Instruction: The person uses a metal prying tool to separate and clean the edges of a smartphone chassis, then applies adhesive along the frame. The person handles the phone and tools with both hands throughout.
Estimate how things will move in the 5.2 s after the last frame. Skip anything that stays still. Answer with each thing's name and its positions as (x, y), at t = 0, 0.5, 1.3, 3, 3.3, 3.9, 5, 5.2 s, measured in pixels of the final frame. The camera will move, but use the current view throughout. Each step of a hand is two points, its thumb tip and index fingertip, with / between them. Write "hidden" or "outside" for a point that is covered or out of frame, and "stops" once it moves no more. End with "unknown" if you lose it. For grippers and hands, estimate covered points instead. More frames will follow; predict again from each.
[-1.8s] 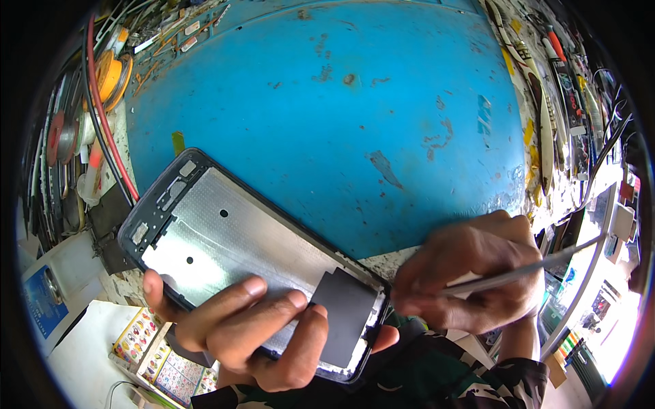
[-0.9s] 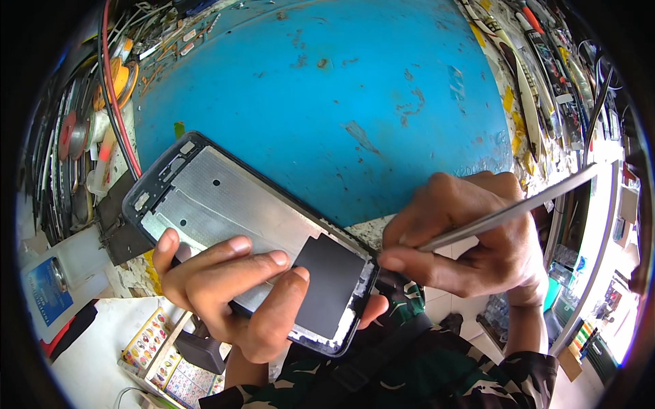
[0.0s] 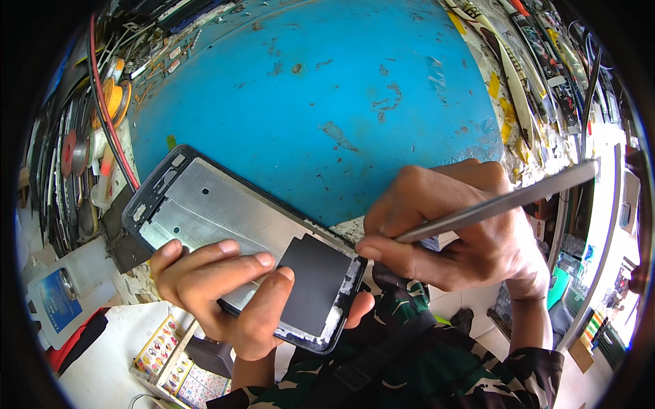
metal tweezers: (473, 215) (457, 196) (441, 169) (436, 194) (449, 216) (462, 224) (376, 160) (378, 160)
left hand: (352, 286)/(290, 275) (357, 290)/(290, 273) (360, 287)/(280, 273) (345, 284)/(288, 274) (347, 286)/(291, 276) (325, 280)/(292, 280) (362, 289)/(282, 274) (359, 287)/(283, 274)
right hand: (365, 250)/(399, 239) (362, 244)/(388, 232) (349, 236)/(374, 226) (354, 267)/(377, 254) (352, 276)/(374, 262) (359, 291)/(384, 275) (334, 238)/(351, 214) (331, 238)/(347, 214)

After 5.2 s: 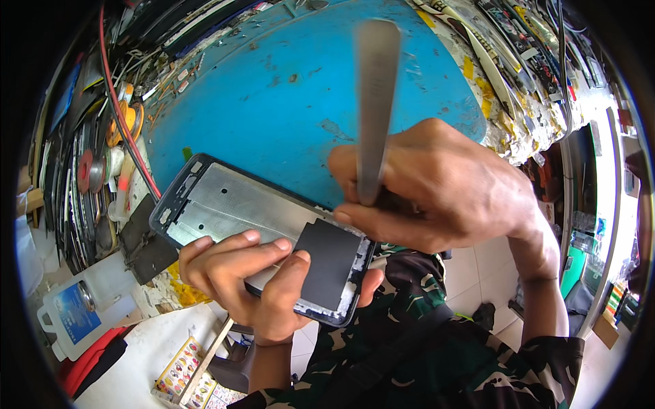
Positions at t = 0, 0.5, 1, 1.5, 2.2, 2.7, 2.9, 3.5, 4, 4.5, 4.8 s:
metal tweezers: (372, 146) (320, 109) (321, 104) (309, 119) (399, 140) (406, 158) (415, 166) (390, 141) (352, 114) (335, 109) (310, 96)
left hand: (371, 271)/(297, 261) (375, 269)/(302, 260) (368, 268)/(304, 262) (373, 270)/(301, 261) (365, 264)/(309, 257) (367, 267)/(310, 259) (366, 268)/(310, 260) (364, 266)/(311, 260) (366, 263)/(314, 257) (324, 254)/(317, 263) (366, 265)/(318, 263)
right hand: (338, 221)/(351, 197) (311, 197)/(330, 174) (308, 197)/(329, 174) (312, 206)/(334, 184) (353, 222)/(388, 210) (363, 232)/(393, 220) (361, 239)/(392, 226) (346, 222)/(381, 210) (325, 214)/(344, 188) (301, 202)/(322, 174) (282, 188)/(301, 157)

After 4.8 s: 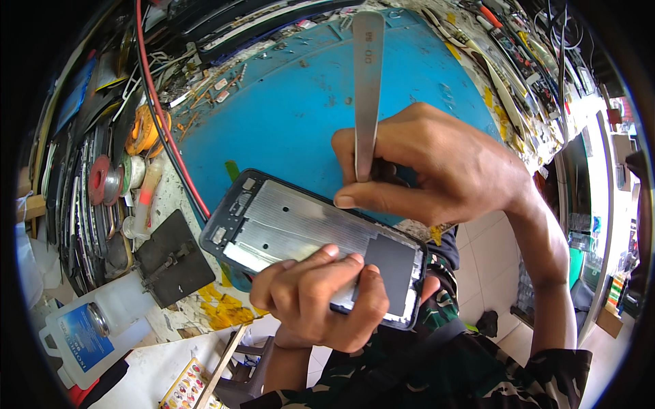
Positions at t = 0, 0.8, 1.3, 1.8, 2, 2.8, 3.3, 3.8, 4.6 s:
metal tweezers: (366, 121) (246, 92) (275, 97) (333, 124) (223, 106) (387, 166) (247, 120) (296, 131) (348, 145)
left hand: (412, 275)/(371, 276) (423, 280)/(376, 275) (419, 280)/(374, 277) (395, 275)/(367, 276) (402, 270)/(368, 271) (408, 272)/(365, 274) (409, 271)/(362, 270) (404, 273)/(366, 272) (409, 272)/(366, 272)
right hand: (339, 206)/(356, 177) (269, 174)/(294, 148) (282, 179)/(305, 157) (344, 209)/(361, 187) (253, 172)/(286, 144) (391, 235)/(412, 215) (274, 189)/(291, 163) (332, 213)/(366, 184) (363, 223)/(386, 200)

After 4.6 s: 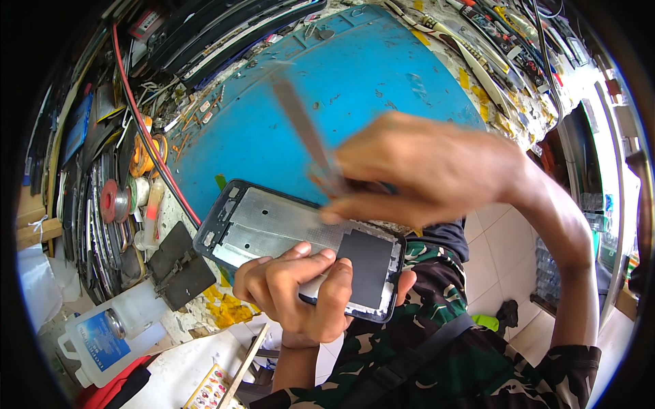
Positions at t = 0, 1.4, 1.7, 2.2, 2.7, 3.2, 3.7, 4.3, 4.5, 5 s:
metal tweezers: (317, 148) (413, 171) (426, 183) (255, 145) (215, 117) (187, 120) (194, 122) (183, 134) (274, 146) (312, 134)
left hand: (396, 265)/(347, 268) (396, 267)/(345, 269) (395, 270)/(346, 269) (364, 266)/(350, 272) (343, 264)/(352, 272) (344, 263)/(352, 271) (390, 265)/(348, 266) (397, 268)/(331, 270) (396, 266)/(340, 268) (397, 269)/(337, 269)
right hand: (338, 221)/(362, 197) (394, 244)/(418, 228) (392, 247)/(413, 231) (298, 211)/(318, 185) (224, 183)/(243, 156) (211, 185)/(234, 152) (214, 186)/(242, 156) (217, 187)/(235, 158) (284, 198)/(285, 177) (331, 213)/(332, 183)

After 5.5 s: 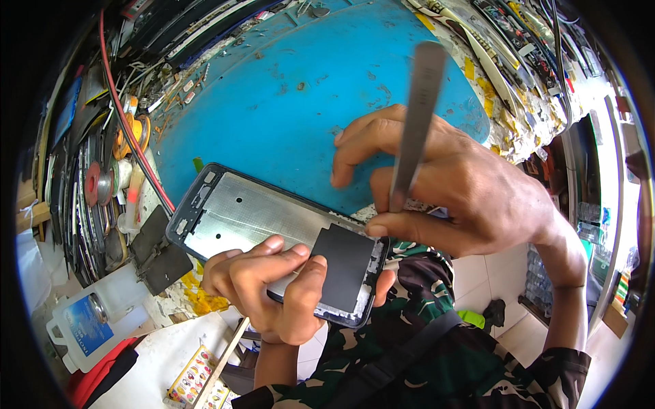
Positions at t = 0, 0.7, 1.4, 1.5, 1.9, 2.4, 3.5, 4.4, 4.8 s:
black and silver smartphone chassis: (275, 235) (289, 283) (290, 305) (288, 308) (278, 319) (271, 307) (276, 324) (281, 313) (280, 307)
metal tweezers: (410, 150) (509, 254) (425, 325) (441, 307) (414, 330) (426, 312) (443, 262) (460, 229) (480, 269)
left hand: (370, 261)/(321, 267) (407, 365)/(345, 345) outside/(316, 389) (336, 395)/(308, 393) (294, 379)/(275, 394) (229, 375)/(233, 376) (380, 333)/(132, 328) (357, 374)/(181, 366) (360, 371)/(185, 366)
right hand: (377, 229)/(402, 211) (492, 279)/(470, 264) (406, 315)/(367, 338) (398, 303)/(355, 313) (382, 302)/(331, 305) (378, 288)/(334, 249) (408, 276)/(402, 245) (421, 257)/(429, 250) (444, 277)/(437, 248)

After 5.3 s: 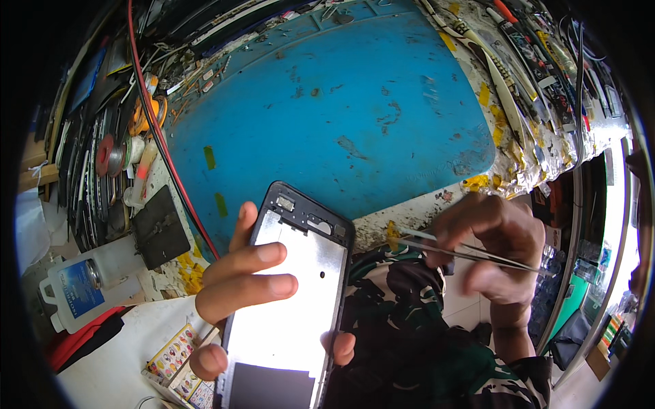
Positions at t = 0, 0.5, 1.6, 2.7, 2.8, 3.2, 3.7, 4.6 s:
black and silver smartphone chassis: (287, 302) (294, 300) (292, 295) (293, 296) (294, 297) (286, 292) (274, 282) (298, 296)
metal tweezers: (473, 256) (465, 171) (453, 196) (454, 194) (454, 197) (443, 182) (432, 162) (444, 189)
left hand: (350, 350)/(202, 352) (356, 334)/(210, 341) (341, 319)/(244, 332) (352, 305)/(267, 301) (348, 291)/(264, 276) (334, 308)/(244, 298) (334, 312)/(239, 274) (351, 282)/(285, 284)
right hand: (467, 278)/(443, 245) (395, 219)/(403, 197) (360, 226)/(375, 215) (360, 230)/(375, 213) (360, 231)/(375, 216) (358, 226)/(370, 212) (351, 223)/(367, 207) (355, 244)/(369, 218)

